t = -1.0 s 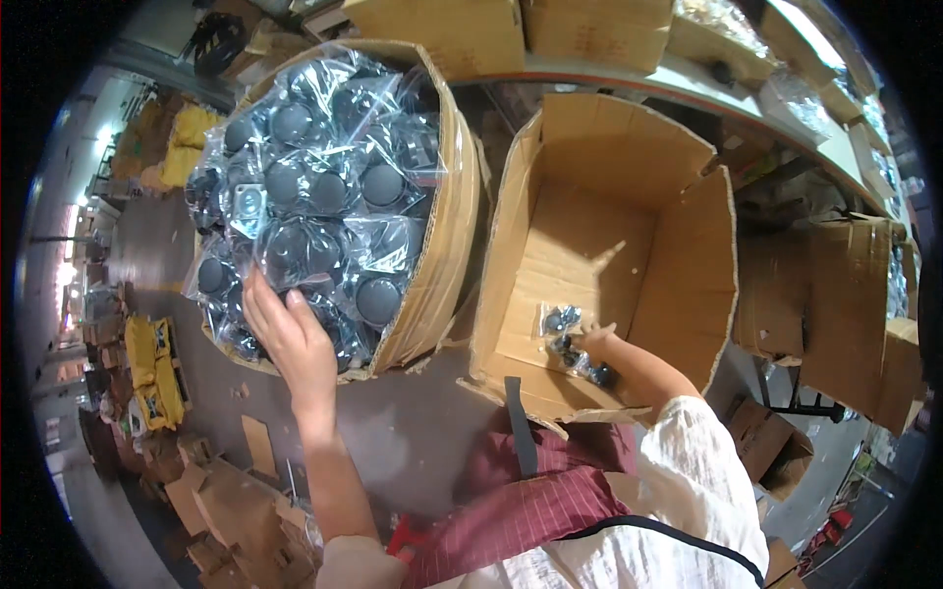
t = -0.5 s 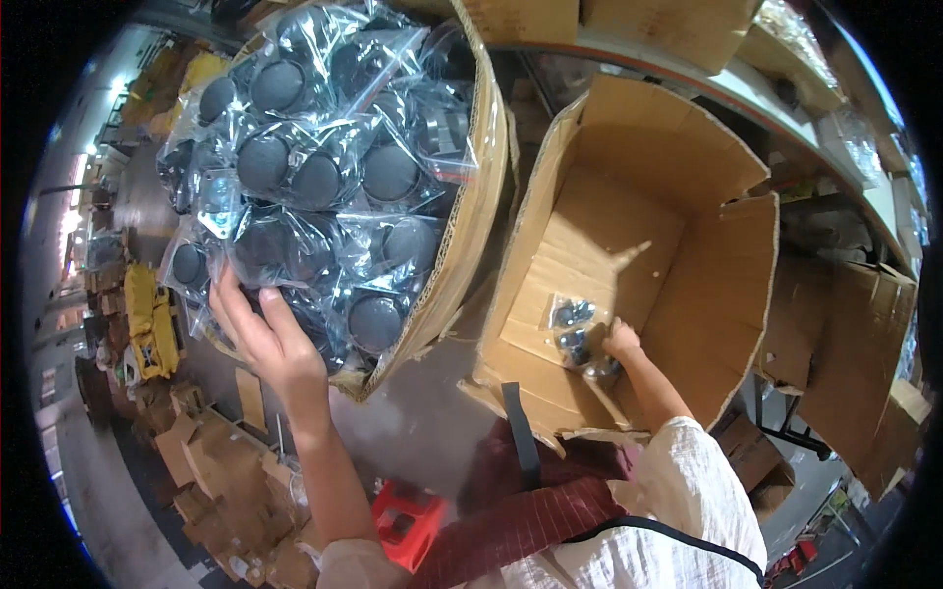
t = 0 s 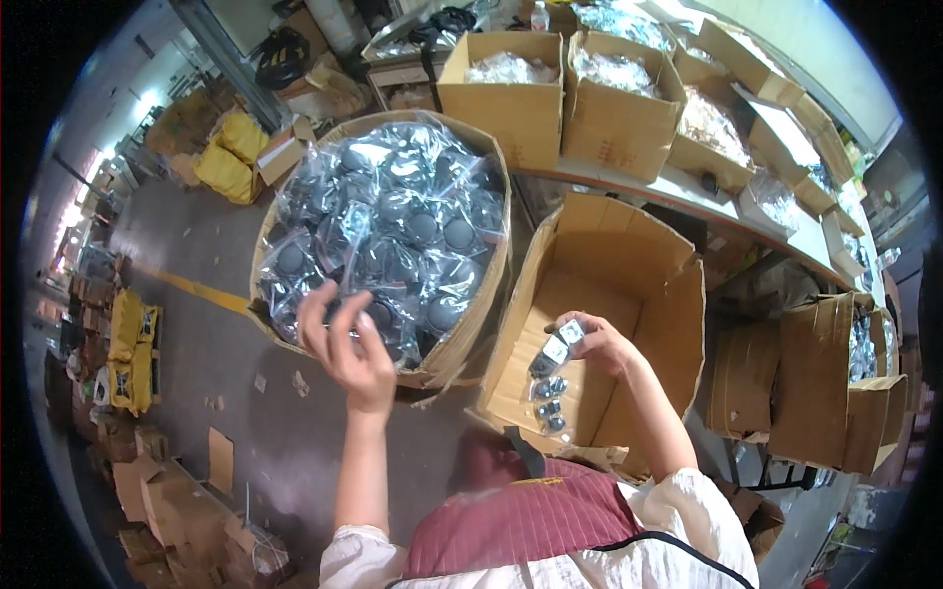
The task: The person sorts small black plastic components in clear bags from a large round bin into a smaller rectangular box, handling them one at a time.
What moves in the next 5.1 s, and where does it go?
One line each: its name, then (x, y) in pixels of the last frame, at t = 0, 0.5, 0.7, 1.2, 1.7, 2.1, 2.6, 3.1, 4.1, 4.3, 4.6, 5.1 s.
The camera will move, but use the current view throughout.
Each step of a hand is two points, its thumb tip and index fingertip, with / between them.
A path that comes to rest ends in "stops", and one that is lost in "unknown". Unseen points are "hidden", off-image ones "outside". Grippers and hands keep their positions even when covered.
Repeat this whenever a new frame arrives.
clear bag of black round plastic parts: (557, 349) (560, 360) (553, 358) (527, 362) (481, 312) (415, 289) (382, 291) (394, 279) (386, 266) stops
bunch of clear bags of black plastic parts: (550, 403) (550, 403) (550, 403) (550, 403) (550, 403) (550, 403) (550, 403) (550, 403) (550, 403) (550, 403) (549, 389) (575, 362)
left hand: (367, 319)/(357, 296) (534, 382)/(522, 329) (516, 372)/(519, 339) (477, 367)/(486, 344) (349, 344)/(357, 334) (369, 337)/(368, 306) (373, 305)/(358, 287) (330, 334)/(323, 330) (387, 323)/(388, 293) (379, 332)/(373, 299) (372, 329)/(356, 301) (361, 360)/(358, 340)
right hand: (576, 351)/(559, 326) (586, 328)/(580, 340) (600, 323)/(573, 344) (560, 372)/(545, 346) (529, 312)/(503, 285) (459, 274)/(428, 260) (382, 332)/(383, 270) (397, 303)/(429, 242) (545, 333)/(544, 309) (555, 427)/(538, 419) (554, 420)/(540, 393) (567, 375)/(560, 372)

